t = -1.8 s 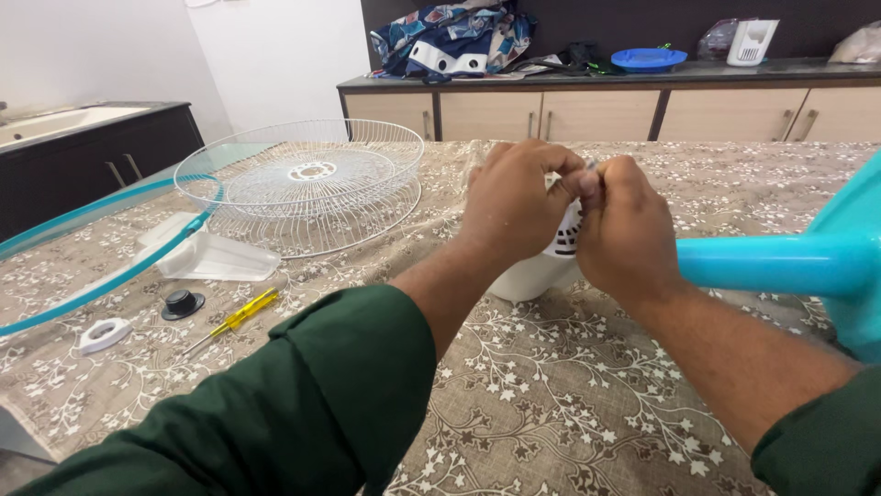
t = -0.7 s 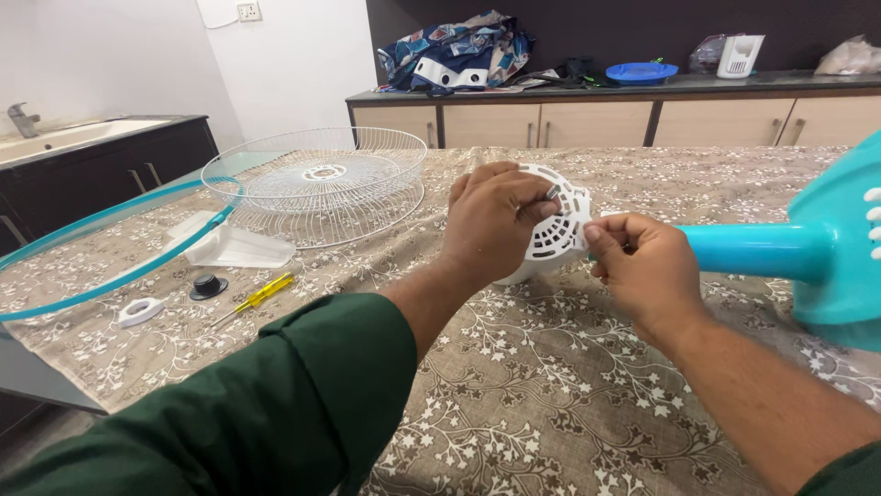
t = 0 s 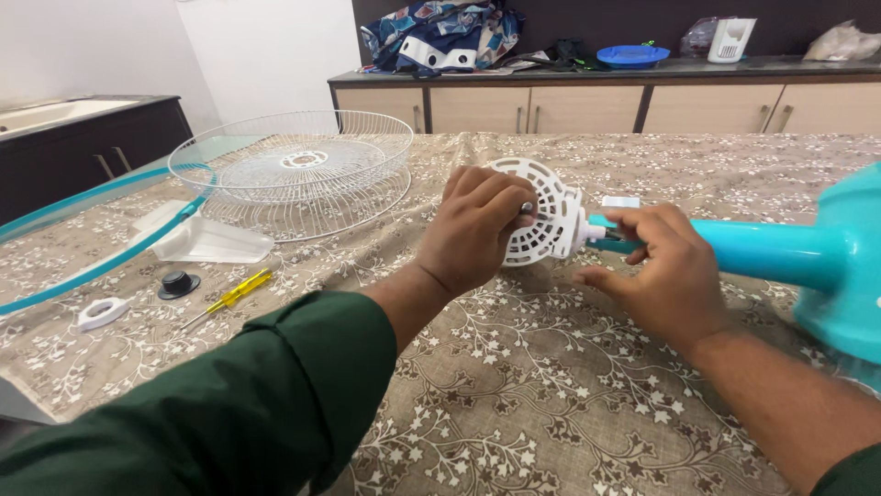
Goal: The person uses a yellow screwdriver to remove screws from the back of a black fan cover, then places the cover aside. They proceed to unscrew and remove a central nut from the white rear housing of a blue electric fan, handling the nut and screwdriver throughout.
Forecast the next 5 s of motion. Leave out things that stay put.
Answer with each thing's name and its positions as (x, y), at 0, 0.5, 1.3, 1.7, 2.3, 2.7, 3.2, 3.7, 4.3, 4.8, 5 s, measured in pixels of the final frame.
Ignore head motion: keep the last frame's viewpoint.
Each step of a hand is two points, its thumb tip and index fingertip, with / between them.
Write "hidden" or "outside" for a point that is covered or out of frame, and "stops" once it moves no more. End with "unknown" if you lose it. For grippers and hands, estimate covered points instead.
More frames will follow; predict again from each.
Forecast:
blue fan body with white motor housing: (723, 248) (695, 246) (693, 240) (726, 242) (716, 239) (695, 244) (702, 260) (701, 271) (713, 275) (709, 266) (699, 252)
left hand: (531, 214)/(529, 207) (531, 215)/(534, 203) (535, 181)/(531, 175) (538, 169)/(533, 169) (539, 174)/(531, 172) (524, 191)/(519, 191) (525, 286)/(525, 271) (511, 346)/(486, 333) (496, 306)/(526, 339) (505, 312)/(532, 331) (521, 292)/(544, 304)
right hand: (579, 274)/(613, 217) (581, 207)/(494, 256) (525, 251)/(504, 286) (586, 187)/(575, 179) (617, 202)/(603, 195) (568, 267)/(536, 272) (583, 228)/(514, 276) (558, 273)/(535, 321) (581, 277)/(604, 313) (684, 239)/(684, 263) (689, 222)/(688, 252)

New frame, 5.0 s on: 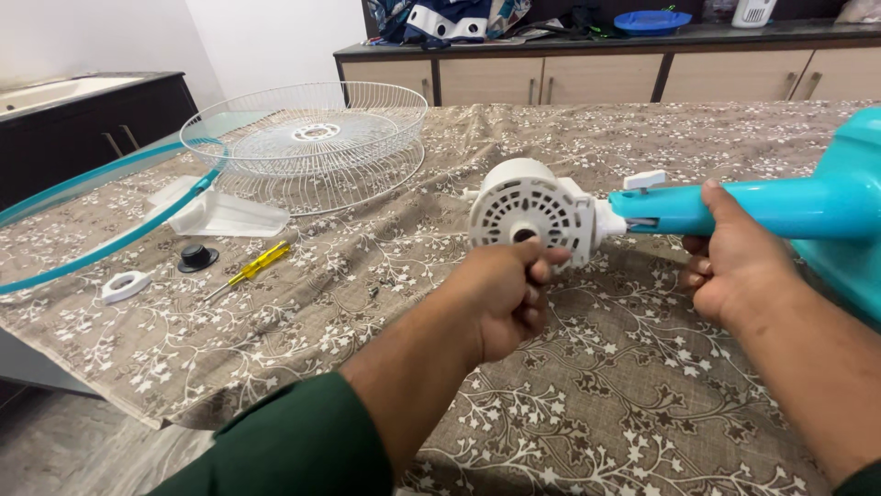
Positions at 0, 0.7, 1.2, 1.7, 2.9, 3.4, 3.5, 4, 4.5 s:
blue fan body with white motor housing: (723, 209) (718, 199) (722, 194) (724, 196) (724, 194) (718, 195) (719, 196) (722, 194) (729, 191)
left hand: (538, 251)/(562, 262) (542, 216)/(560, 232) (537, 215)/(557, 222) (549, 217)/(559, 230) (544, 210)/(561, 225) (545, 203)/(560, 217) (545, 200)/(560, 217) (545, 202)/(561, 217) (551, 198)/(567, 215)
right hand: (712, 181)/(709, 212) (543, 269)/(538, 172) (550, 252)/(556, 161) (545, 240)/(554, 166) (570, 242)/(601, 166) (572, 234)/(567, 157) (572, 244)/(570, 161) (576, 238)/(573, 157) (602, 289)/(597, 264)

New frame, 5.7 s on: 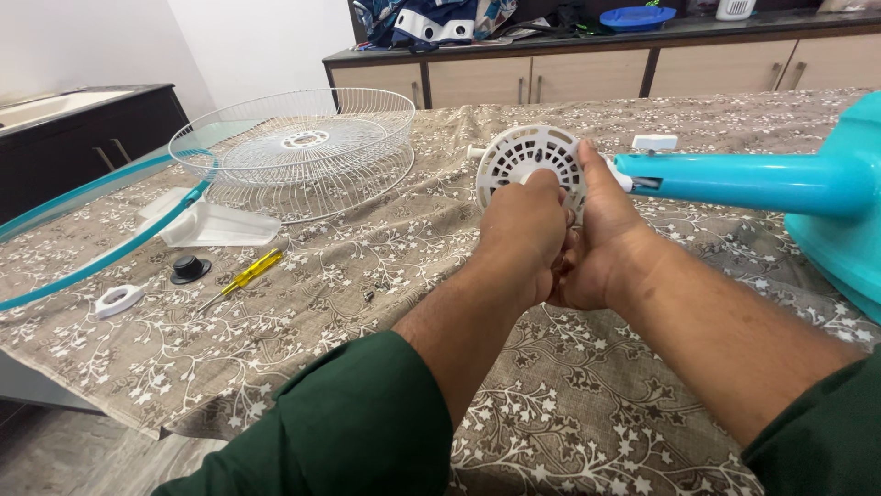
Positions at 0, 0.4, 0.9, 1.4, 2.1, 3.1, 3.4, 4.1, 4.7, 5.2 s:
small metal screw: hidden hidden hidden (597, 201) (549, 160) hidden hidden hidden hidden hidden
right hand: (587, 136)/(514, 196) (586, 147)/(526, 203) (596, 277)/(570, 254) (603, 200)/(590, 204) (555, 166)/(561, 153) (536, 173)/(549, 160) (533, 173)/(546, 162) (542, 171)/(545, 154) (545, 168)/(553, 162) (546, 174)/(555, 165)

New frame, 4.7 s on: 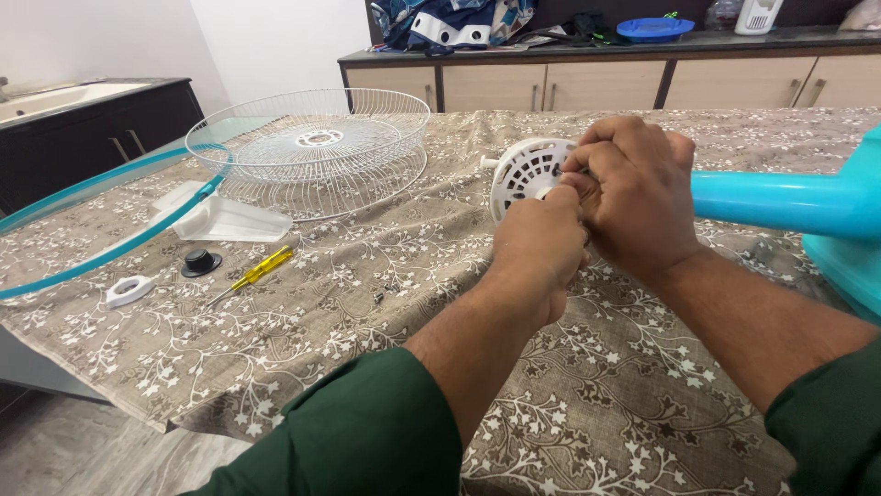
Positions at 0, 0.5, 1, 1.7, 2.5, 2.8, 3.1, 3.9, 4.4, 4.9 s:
blue fan body with white motor housing: (732, 198) (734, 200) (735, 198) (737, 197) (736, 195) (736, 194) (738, 194) (756, 201) (743, 196) (742, 195)
right hand: (563, 179)/(572, 174) (564, 185)/(574, 176) (557, 175)/(571, 167) (561, 173)/(573, 168) (559, 167)/(582, 142) (559, 163)/(583, 139) (563, 159)/(588, 134) (619, 129)/(631, 141) (619, 216)/(554, 261) (577, 267)/(552, 283)

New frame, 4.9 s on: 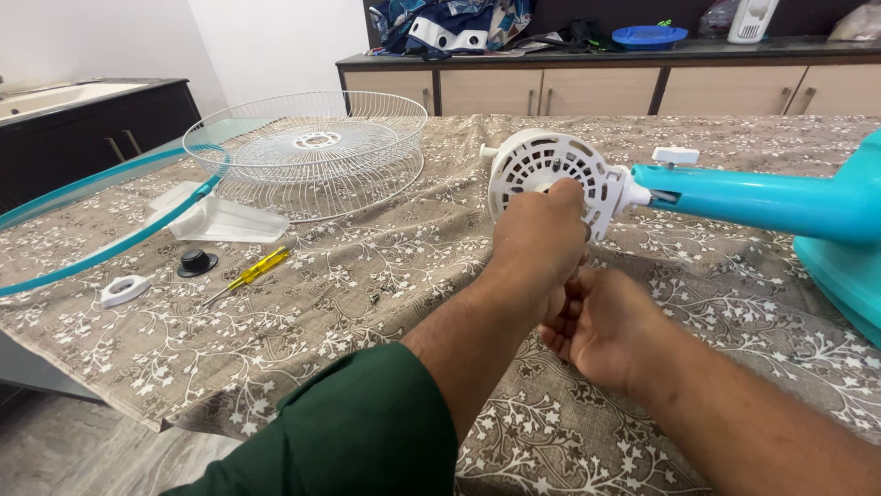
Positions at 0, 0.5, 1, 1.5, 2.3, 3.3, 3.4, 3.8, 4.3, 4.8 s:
left hand: (569, 188)/(584, 224) (569, 184)/(580, 224) (570, 183)/(580, 225) (573, 182)/(588, 229) (574, 186)/(588, 233) (569, 194)/(579, 219) (562, 201)/(568, 222) (541, 190)/(543, 205) (548, 189)/(547, 207) (566, 182)/(571, 203)
right hand: (574, 268)/(549, 284) (593, 237)/(556, 243) (602, 208)/(557, 247) (573, 181)/(532, 207) (583, 182)/(530, 218) (624, 241)/(564, 262) (587, 266)/(559, 271) (511, 316)/(501, 305) (489, 333)/(496, 336) (608, 224)/(603, 152)

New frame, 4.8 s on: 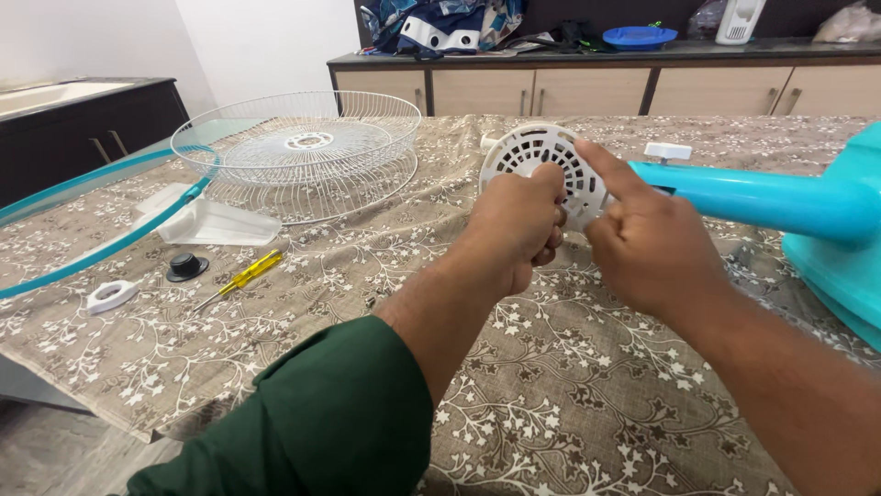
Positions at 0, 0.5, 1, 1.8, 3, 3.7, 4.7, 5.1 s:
left hand: (558, 181)/(563, 202) (569, 169)/(575, 208) (573, 168)/(579, 220) (567, 176)/(571, 223) (561, 173)/(569, 222) (561, 182)/(570, 231) stops
right hand: (600, 223)/(595, 152) (566, 241)/(583, 122) (570, 246)/(580, 132) (567, 248)/(579, 132) (562, 166)/(563, 162) (550, 166)/(565, 159) (550, 165)/(586, 177) (558, 173)/(570, 147)

